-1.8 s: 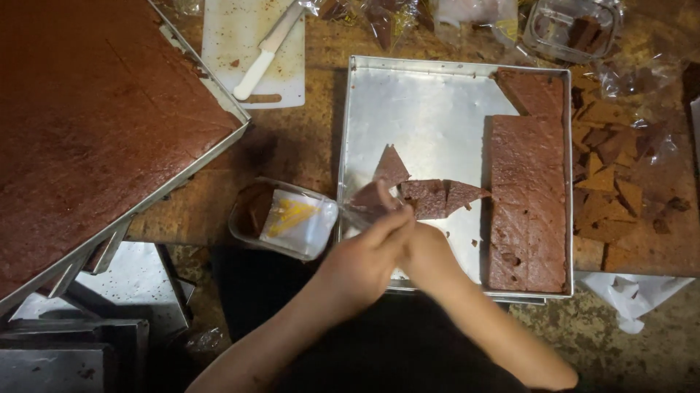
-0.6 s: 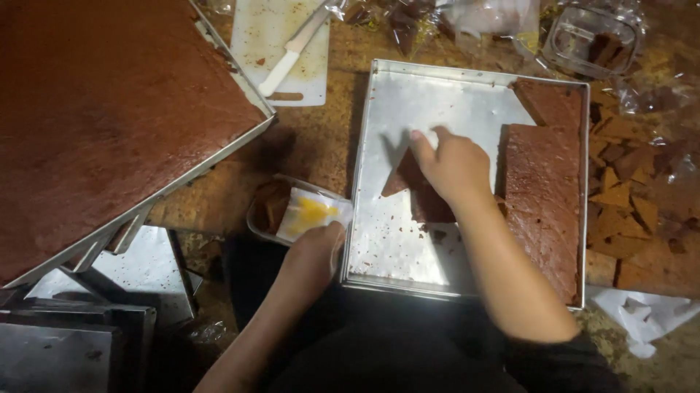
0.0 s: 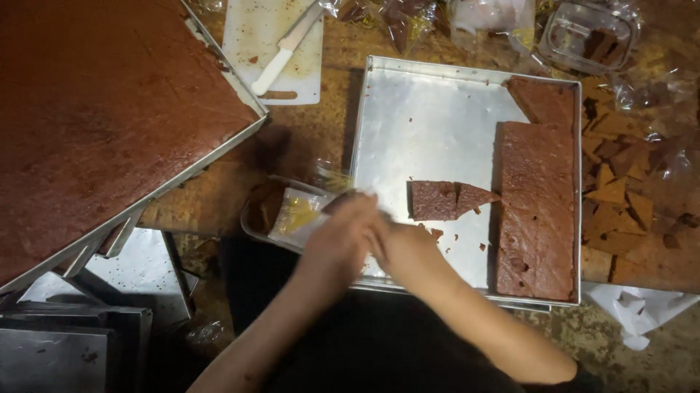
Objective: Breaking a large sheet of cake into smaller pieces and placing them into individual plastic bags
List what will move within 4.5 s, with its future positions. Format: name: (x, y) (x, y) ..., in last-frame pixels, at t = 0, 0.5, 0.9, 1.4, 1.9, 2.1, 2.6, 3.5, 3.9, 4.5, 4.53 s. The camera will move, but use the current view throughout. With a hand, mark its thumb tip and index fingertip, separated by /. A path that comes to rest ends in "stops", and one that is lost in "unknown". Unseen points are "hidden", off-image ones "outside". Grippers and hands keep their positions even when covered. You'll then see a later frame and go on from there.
triangular cake piece: (425, 199) (422, 205) (414, 202) (378, 208) (359, 216) (377, 220) hidden hidden hidden hidden hidden
triangular cake piece: (445, 202) (445, 202) (445, 202) hidden hidden hidden (415, 200) hidden hidden hidden hidden
triangular cake piece: (474, 198) (474, 198) (474, 198) (474, 198) (474, 198) (474, 198) (474, 198) (461, 193) (380, 221) hidden hidden
clear plastic bag: hidden (312, 216) (312, 214) (324, 192) (338, 207) (375, 222) hidden hidden hidden hidden hidden
left hand: (372, 239)/(385, 222) (337, 242)/(323, 225) (328, 233)/(334, 222) (354, 233)/(363, 184) (372, 251)/(393, 214) (379, 269)/(402, 236) (331, 236)/(332, 229) (336, 242)/(333, 243) (330, 238)/(347, 214) (332, 250)/(333, 250) (329, 250)/(331, 252)
right hand: (371, 249)/(364, 246) (425, 228)/(409, 192) (427, 215)/(421, 193) (391, 228)/(381, 209) (389, 227)/(393, 193) (399, 227)/(384, 192) (404, 217)/(411, 194) (471, 207)/(460, 181) (393, 233)/(383, 213) (481, 130)/(515, 94) (482, 126)/(521, 97)

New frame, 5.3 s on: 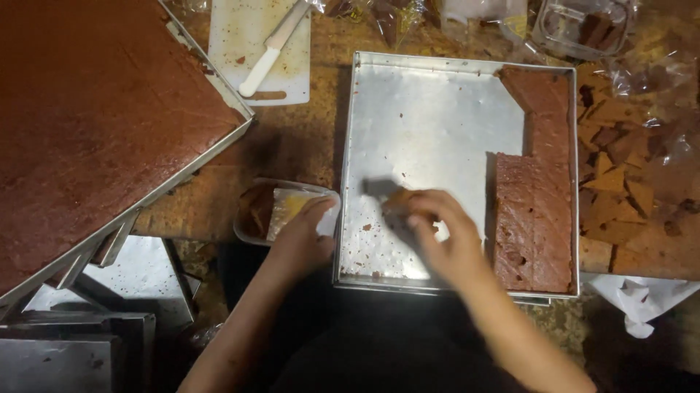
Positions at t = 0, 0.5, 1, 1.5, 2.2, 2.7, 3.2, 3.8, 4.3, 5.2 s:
triangular cake piece: (400, 203) (468, 23) hidden hidden hidden hidden hidden hidden hidden hidden
triangular cake piece: hidden (411, 222) (360, 221) (444, 108) hidden hidden hidden hidden hidden hidden
triangular cake piece: hidden hidden hidden hidden (387, 227) (389, 244) (390, 262) (368, 218) (454, 141) hidden
clear plastic bag: (304, 212) (465, 37) hidden hidden hidden hidden hidden hidden hidden hidden
clear plastic bag: hidden (300, 214) (305, 211) (443, 112) hidden hidden hidden hidden hidden hidden
clear plastic bag: hidden hidden hidden (301, 217) (304, 201) (382, 220) hidden hidden hidden hidden
clear plastic bag: hidden hidden hidden hidden hidden (301, 207) (305, 202) (314, 202) (459, 142) hidden
left hand: (328, 237)/(339, 200) (336, 233)/(333, 224) (334, 229)/(344, 202) (345, 244)/(348, 230) (329, 224)/(331, 218) (395, 257)/(412, 242) (336, 220)/(339, 213) (345, 230)/(354, 199) (339, 221)/(339, 223) (354, 237)/(367, 205)
right hand: (403, 218)/(399, 206) (427, 191)/(432, 177) (378, 237)/(359, 201) (458, 178)/(465, 143) (414, 235)/(424, 225) (420, 249)/(413, 246) (392, 266)/(386, 248) (394, 244)/(379, 215) (481, 187)/(479, 161) (407, 242)/(386, 219)

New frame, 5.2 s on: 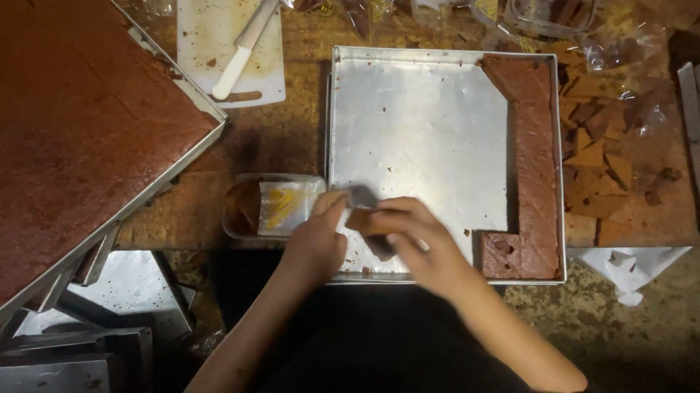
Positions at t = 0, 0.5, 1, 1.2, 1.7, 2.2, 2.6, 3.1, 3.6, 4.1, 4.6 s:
triangular cake piece: (381, 247) (381, 247) (361, 218) (332, 201) hidden hidden hidden hidden hidden hidden hidden
triangular cake piece: hidden hidden hidden hidden hidden (407, 202) (394, 220) hidden hidden hidden hidden
triangular cake piece: hidden hidden hidden hidden hidden (386, 227) (388, 231) (390, 236) (410, 139) hidden hidden
clear plastic bag: (297, 205) (469, 25) hidden hidden hidden hidden hidden hidden hidden hidden hidden
clear plastic bag: hidden (289, 203) (291, 207) (322, 198) hidden hidden hidden hidden hidden hidden hidden
clear plastic bag: hidden hidden hidden hidden (289, 207) (289, 208) (391, 219) hidden hidden hidden hidden
clear plastic bag: hidden hidden hidden hidden hidden hidden (287, 213) (287, 206) (406, 144) hidden hidden
left hand: (340, 234)/(351, 201) (322, 235)/(324, 217) (322, 234)/(336, 206) (358, 240)/(371, 214) (322, 226)/(320, 225) (328, 236)/(344, 205) (369, 256)/(386, 226) (304, 226)/(308, 214) (373, 248)/(385, 218) (368, 259)/(374, 227) (322, 229)/(320, 223)
right hand: (392, 234)/(369, 213) (437, 175)/(445, 131) (375, 237)/(360, 207) (367, 253)/(356, 242) (470, 265)/(489, 246) (416, 220)/(417, 204) (420, 228)/(408, 215) (389, 253)/(381, 227) (410, 158)/(412, 163) (473, 87)/(529, 67) (369, 228)/(366, 210)

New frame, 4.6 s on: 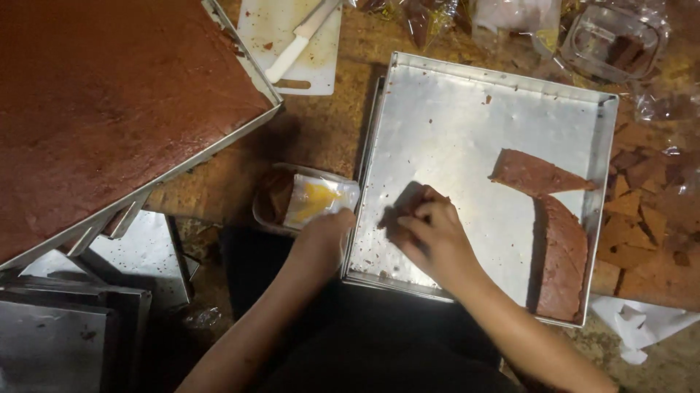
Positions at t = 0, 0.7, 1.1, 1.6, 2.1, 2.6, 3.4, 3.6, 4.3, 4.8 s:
triangular cake piece: (413, 210) (378, 203) hidden hidden hidden hidden hidden hidden hidden hidden
triangular cake piece: hidden (428, 197) (414, 202) (398, 240) (378, 287) (380, 267) hidden hidden hidden hidden
triangular cake piece: hidden (443, 222) (443, 222) (443, 222) (443, 222) (443, 222) (427, 237) (399, 235) hidden hidden
triangular cake piece: (510, 168) (510, 168) (510, 168) (510, 168) (510, 168) (510, 168) (510, 168) (510, 168) (435, 224) (556, 124)
clear plastic bag: (322, 202) (382, 210) hidden hidden hidden hidden hidden hidden hidden hidden
clear plastic bag: hidden (319, 206) (325, 199) (332, 200) (377, 291) (378, 277) hidden hidden hidden hidden
clear plastic bag: hidden hidden hidden hidden (321, 205) (324, 200) (375, 206) (387, 234) hidden hidden
clear plastic bag: hidden hidden hidden hidden hidden hidden (322, 207) (322, 207) (325, 203) (567, 122)
left hand: (350, 228)/(349, 221) (401, 261)/(425, 238) (353, 228)/(349, 228) (385, 231)/(398, 216) (379, 237)/(398, 207) (341, 219)/(343, 214) (399, 260)/(413, 239) (411, 271)/(431, 256) (360, 234)/(376, 215) (355, 238)/(360, 226)
right hand: (401, 235)/(400, 217) (406, 241)/(407, 252) (427, 209)/(412, 185) (391, 228)/(384, 221) (424, 231)/(410, 226) (384, 259)/(388, 253) (403, 254)/(410, 225) (409, 244)/(402, 205) (441, 231)/(452, 226) (527, 182)/(547, 163)

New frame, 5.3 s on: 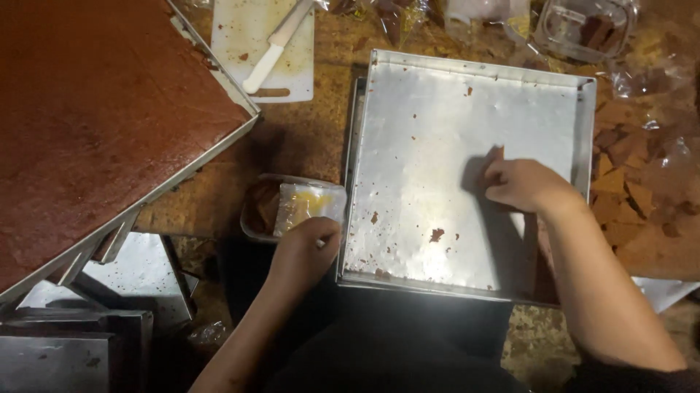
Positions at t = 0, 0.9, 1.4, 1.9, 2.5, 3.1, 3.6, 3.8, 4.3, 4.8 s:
large tray of chocolate cake: (97, 115) (97, 115) (97, 115) (97, 115) (97, 115) (97, 115) (78, 78) (86, 76) stops
triangular cake piece: (495, 164) (395, 216) (484, 105) hidden hidden hidden hidden hidden hidden hidden
triangular cake piece: (493, 183) (493, 183) (493, 183) (392, 216) hidden hidden hidden hidden hidden hidden
triangular cake piece: hidden hidden hidden hidden hidden (403, 230) (429, 235) (434, 245) (402, 241) hidden
triangular cake piece: hidden hidden hidden hidden hidden hidden (406, 212) (413, 225) stops
clear plastic bag: (311, 207) (313, 199) (482, 105) hidden hidden hidden hidden hidden hidden hidden
clear plastic bag: hidden hidden hidden hidden (312, 207) (255, 175) (205, 104) (315, 168) (378, 206) hidden
left hand: (341, 235)/(342, 231) (367, 218)/(385, 191) (350, 233)/(350, 225) (343, 230)/(359, 204) (336, 236)/(327, 239) (267, 201)/(262, 199) (199, 112)/(196, 115) (333, 199)/(340, 194) (393, 249)/(407, 230) (342, 239)/(335, 230)
right hand: (485, 195)/(483, 175) (417, 237)/(413, 239) (488, 187)/(465, 170) (410, 228)/(402, 210) (527, 205)/(558, 192) (408, 253)/(412, 210) (422, 251)/(429, 227) (427, 263)/(428, 244) (410, 256)/(407, 241) (437, 240)/(447, 204)

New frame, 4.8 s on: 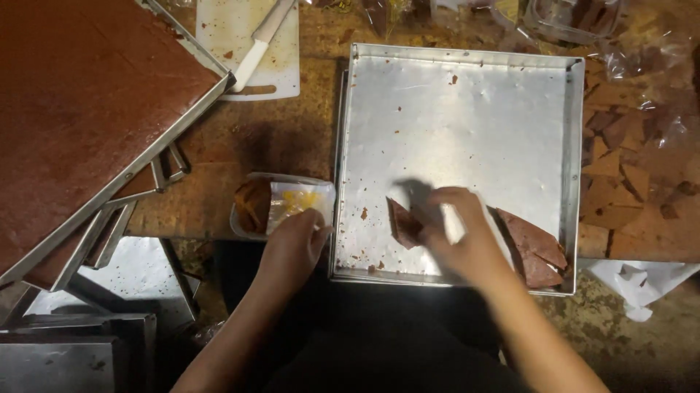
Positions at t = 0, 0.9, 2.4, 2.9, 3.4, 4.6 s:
triangular cake piece: (532, 236) (522, 233) (482, 33) hidden hidden hidden
triangular cake piece: hidden hidden (451, 197) (455, 198) (438, 213) hidden
triangular cake piece: hidden hidden (458, 231) (458, 231) (458, 231) (449, 201)
clear plastic bag: hidden (301, 206) (493, 43) hidden hidden hidden
left hand: (336, 237)/(328, 228) (326, 235)/(320, 235) (334, 229)/(334, 221) (334, 230)/(337, 223) (343, 241)/(362, 220) (320, 241)/(332, 219)
right hand: (429, 234)/(437, 197) (503, 258)/(535, 205) (454, 213)/(460, 193) (471, 248)/(449, 210) (425, 217)/(429, 211) (429, 216)/(437, 199)

